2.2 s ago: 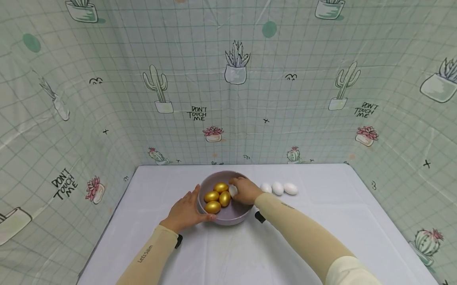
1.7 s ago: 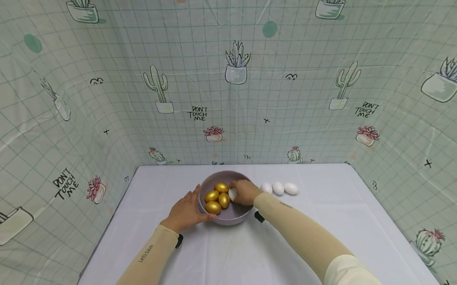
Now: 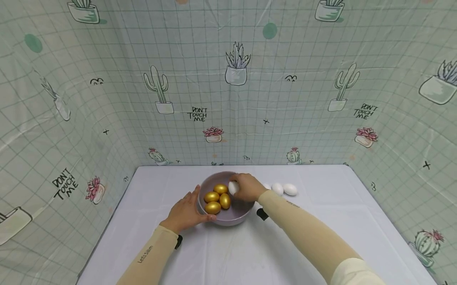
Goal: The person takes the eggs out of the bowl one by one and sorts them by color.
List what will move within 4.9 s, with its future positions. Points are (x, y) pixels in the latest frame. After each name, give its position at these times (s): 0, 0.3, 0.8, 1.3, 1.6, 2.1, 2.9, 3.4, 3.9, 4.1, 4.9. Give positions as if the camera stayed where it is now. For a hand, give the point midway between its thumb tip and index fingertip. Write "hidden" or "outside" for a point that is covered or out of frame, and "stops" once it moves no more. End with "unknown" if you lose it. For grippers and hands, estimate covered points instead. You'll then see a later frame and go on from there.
white egg: (233, 188) (234, 183) (239, 178) (248, 174) (255, 173) (273, 177) (297, 177) (304, 181) (304, 186) stops
right hand: (234, 187) (235, 183) (239, 176) (249, 172) (255, 172) (272, 175) (296, 175) (303, 179) (303, 184) (303, 185) (301, 187)

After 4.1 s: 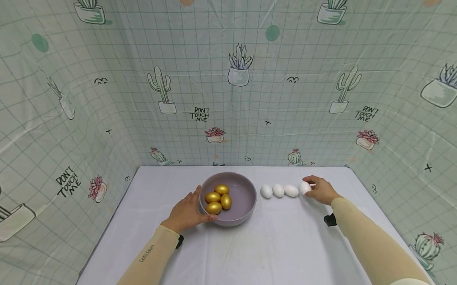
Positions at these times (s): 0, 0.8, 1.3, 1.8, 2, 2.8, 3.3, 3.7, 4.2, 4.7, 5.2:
right hand: (304, 186) (302, 188) (303, 189) (304, 189) (304, 189) (304, 180) (284, 173) (265, 174) (244, 182) (232, 189) (228, 195)

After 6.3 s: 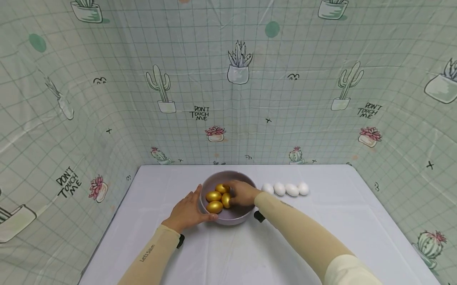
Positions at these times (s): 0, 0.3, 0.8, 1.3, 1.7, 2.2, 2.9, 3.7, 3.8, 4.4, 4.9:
gold egg: (226, 200) (226, 201) (226, 201) (226, 202) (226, 201) (226, 202) (227, 202) (238, 184) (243, 182) (264, 182) (273, 193)
right hand: (227, 192) (227, 193) (227, 198) (226, 200) (227, 200) (227, 199) (228, 200) (238, 183) (243, 181) (264, 182) (272, 193)

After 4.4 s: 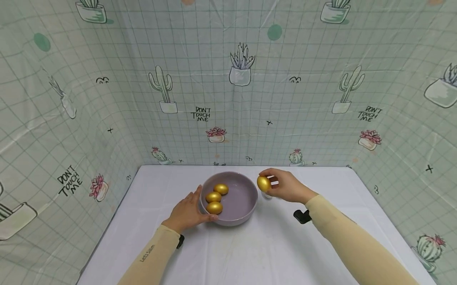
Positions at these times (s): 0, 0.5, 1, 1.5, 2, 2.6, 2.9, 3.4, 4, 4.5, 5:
gold egg: (264, 184) (273, 194) (274, 204) (273, 208) stops
right hand: (264, 183) (273, 194) (274, 203) (273, 206) (272, 207) (272, 207) (272, 207) (275, 206) (274, 193) (258, 186) (242, 184)

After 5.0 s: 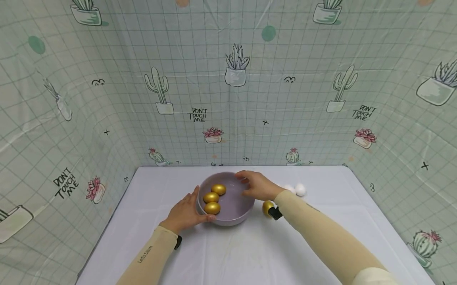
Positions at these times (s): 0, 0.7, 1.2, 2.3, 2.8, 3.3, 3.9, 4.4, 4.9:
gold egg: (212, 208) (212, 208) (212, 208) (211, 210) (214, 212) (214, 212) (214, 212) (218, 210) (231, 199)
right hand: (239, 184) (221, 200) (216, 206) (214, 209) (214, 210) (214, 211) (213, 211) (219, 207) (231, 197)

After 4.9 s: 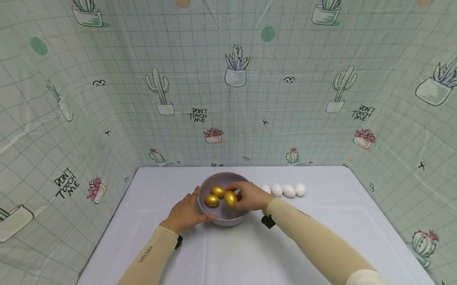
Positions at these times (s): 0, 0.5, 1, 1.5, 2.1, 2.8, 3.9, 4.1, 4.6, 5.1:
gold egg: (231, 199) (245, 194) (260, 194) (279, 196) (287, 204) (285, 207) (285, 208) (285, 208) (285, 208) hidden
right hand: (231, 197) (245, 194) (260, 194) (278, 196) (287, 202) (285, 206) (287, 201) (287, 195) (264, 186) (237, 186)

